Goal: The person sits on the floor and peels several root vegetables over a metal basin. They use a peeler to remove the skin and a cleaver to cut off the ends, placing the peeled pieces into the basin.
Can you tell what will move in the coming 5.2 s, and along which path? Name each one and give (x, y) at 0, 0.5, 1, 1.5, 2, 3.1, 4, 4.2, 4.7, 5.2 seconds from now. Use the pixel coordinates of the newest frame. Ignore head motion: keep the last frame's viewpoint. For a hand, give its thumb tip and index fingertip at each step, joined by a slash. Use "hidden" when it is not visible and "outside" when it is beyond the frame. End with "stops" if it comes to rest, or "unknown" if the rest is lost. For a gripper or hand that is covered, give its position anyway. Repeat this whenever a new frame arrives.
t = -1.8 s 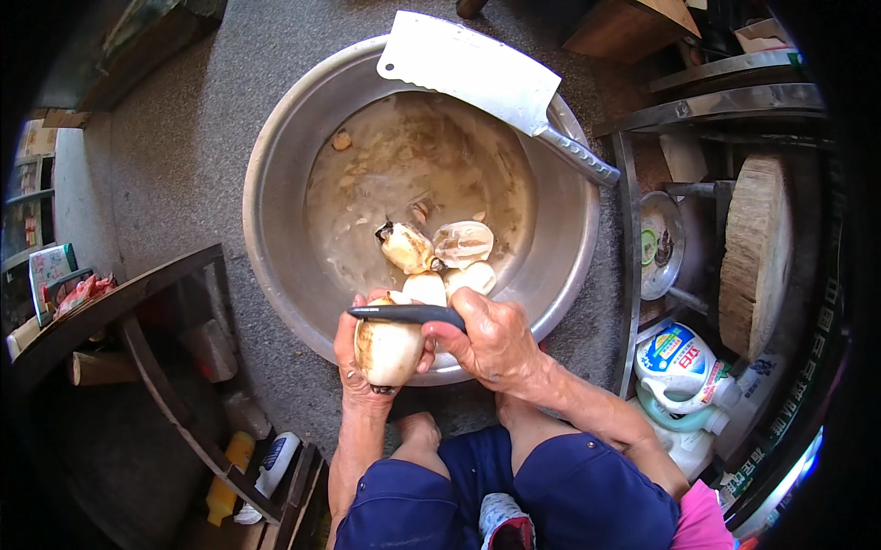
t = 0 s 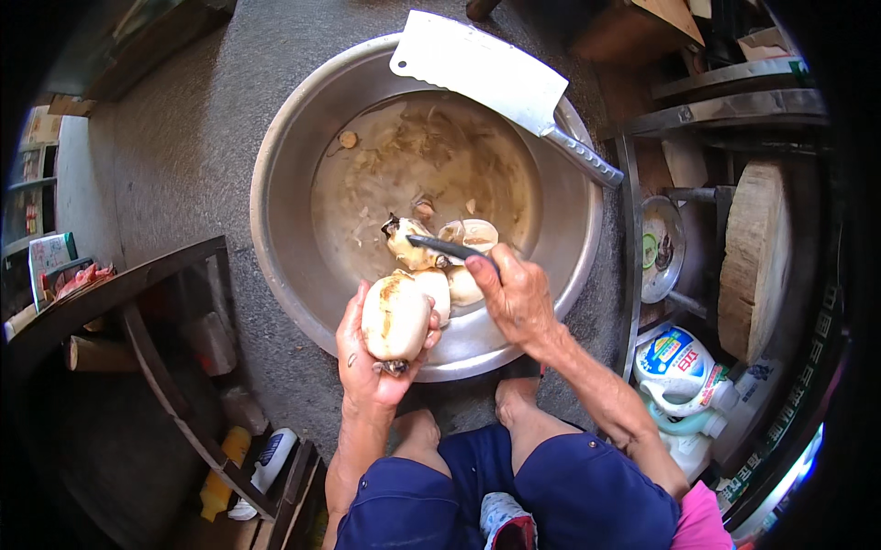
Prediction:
pale oval lotus root segment: (395, 322) (403, 329) (400, 338) (397, 325) (395, 331) (400, 327) (399, 343) (397, 348) (409, 338) (413, 328)
black-handled peeler: (450, 249) (448, 243) (445, 250) (427, 280) (421, 302) (449, 256) (417, 326) (419, 314) (423, 291) (460, 254)
left hand: (356, 284)/(406, 280) (355, 292)/(402, 289) (355, 294)/(394, 283) (350, 292)/(391, 288) (349, 298)/(377, 284) (348, 287)/(407, 273) (357, 304)/(395, 298) (354, 318)/(388, 302) (385, 334)/(409, 284) (456, 346)/(407, 296)
right hand: (462, 267)/(491, 275) (455, 255)/(483, 264) (453, 267)/(480, 272) (429, 296)/(466, 291) (427, 320)/(463, 308) (475, 272)/(496, 289) (429, 344)/(471, 324) (428, 338)/(473, 324) (459, 293)/(455, 327) (464, 279)/(498, 282)

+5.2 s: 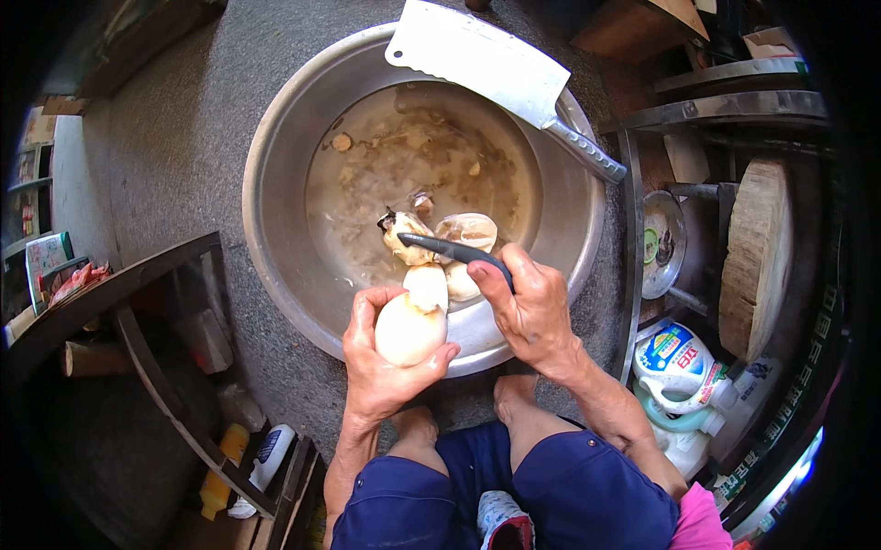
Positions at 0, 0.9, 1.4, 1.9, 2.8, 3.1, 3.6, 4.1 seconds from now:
pale oval lotus root segment: (410, 327) (378, 296) (423, 309) (416, 315) (371, 220) (366, 241) (377, 270) (362, 255)
black-handled peeler: (458, 252) (472, 234) (477, 243) (465, 258) (481, 176) stops
steel cleaver: (490, 66) (490, 66) (490, 66) (490, 66) (490, 66) (490, 66) (439, 168) (395, 326)
left hand: (453, 346)/(403, 295) (329, 302)/(377, 267) (443, 364)/(406, 270) (456, 346)/(406, 284) (386, 230)/(355, 194) (382, 258)/(355, 214) (418, 280)/(372, 241) (361, 285)/(348, 250)
right hand: (462, 278)/(497, 280) (513, 240)/(498, 288) (463, 287)/(459, 263) (459, 297)/(456, 273) (481, 199)/(498, 201) (533, 153)/(561, 108) (541, 246)/(535, 201) (506, 363)/(483, 311)

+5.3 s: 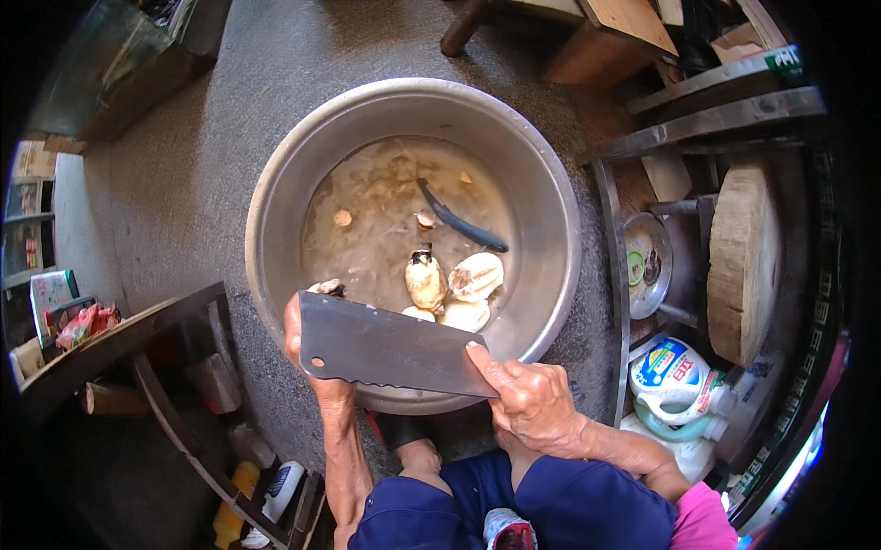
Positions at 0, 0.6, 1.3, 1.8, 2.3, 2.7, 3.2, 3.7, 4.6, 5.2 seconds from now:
pale oval lotus root segment: (325, 289) (339, 289) (349, 281) (350, 310) (365, 322) (353, 343) (353, 341) (362, 335) (357, 359) (364, 360)
steel cleaver: (406, 351) (404, 342) (396, 331) (419, 261) (425, 250) (396, 322) (399, 319) (402, 319) (416, 336) (417, 336)
left hand: (341, 306)/(330, 283) (355, 315)/(341, 295) (364, 310)/(351, 288) (383, 316)/(349, 286) (400, 350)/(364, 285) (394, 357)/(368, 303) (398, 339)/(347, 307) (403, 337)/(354, 306) (412, 382)/(392, 342) (422, 372)/(398, 333)
right hand: (495, 396)/(473, 344) (488, 389)/(465, 341) (480, 380)/(460, 328) (481, 326)/(468, 291) (483, 344)/(490, 360) (481, 387)/(477, 377) (480, 386)/(472, 368) (482, 370)/(477, 353) (492, 400)/(479, 391) (495, 391)/(490, 391)

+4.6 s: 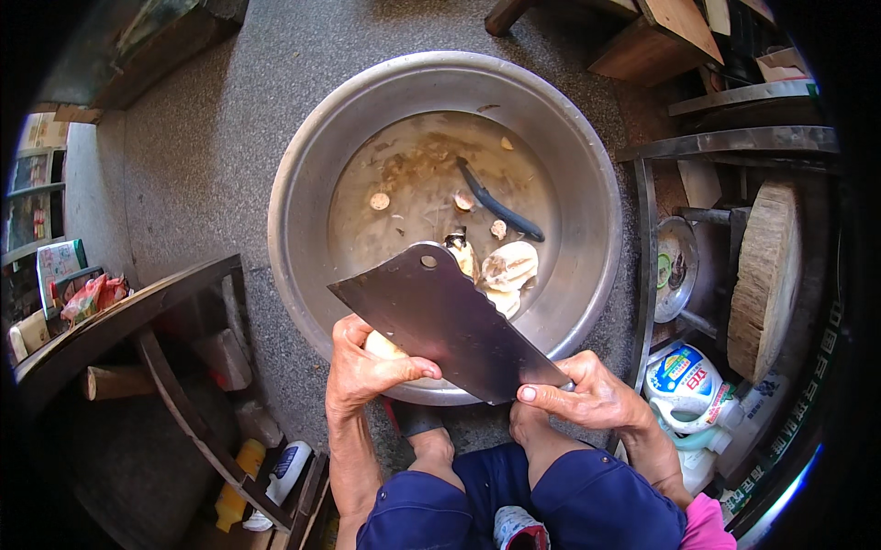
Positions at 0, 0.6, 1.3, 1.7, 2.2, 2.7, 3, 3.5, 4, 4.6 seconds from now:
pale oval lotus root segment: (385, 346) (393, 347) (381, 319) (366, 319) (367, 321) (364, 321) (368, 325) (368, 324) (391, 323) (415, 322)
steel cleaver: (454, 327) (457, 326) (496, 331) (488, 346) (492, 346) (484, 339) (487, 349) (486, 349) (467, 336) (420, 395)
left hand: (442, 373)/(424, 330) (454, 364)/(431, 320) (410, 348)/(375, 280) (426, 343)/(373, 285) (422, 355)/(384, 291) (419, 333)/(369, 292) (424, 354)/(386, 299) (421, 338)/(381, 299) (428, 346)/(424, 298) (381, 326)/(418, 299)
right hand: (524, 397)/(510, 386) (529, 388)/(522, 387) (561, 399)/(553, 391) (556, 406)/(545, 398) (564, 402)/(556, 394) (566, 395)/(554, 383) (568, 396)/(558, 385) (569, 396)/(558, 382) (573, 369)/(551, 314) (521, 391)/(497, 358)

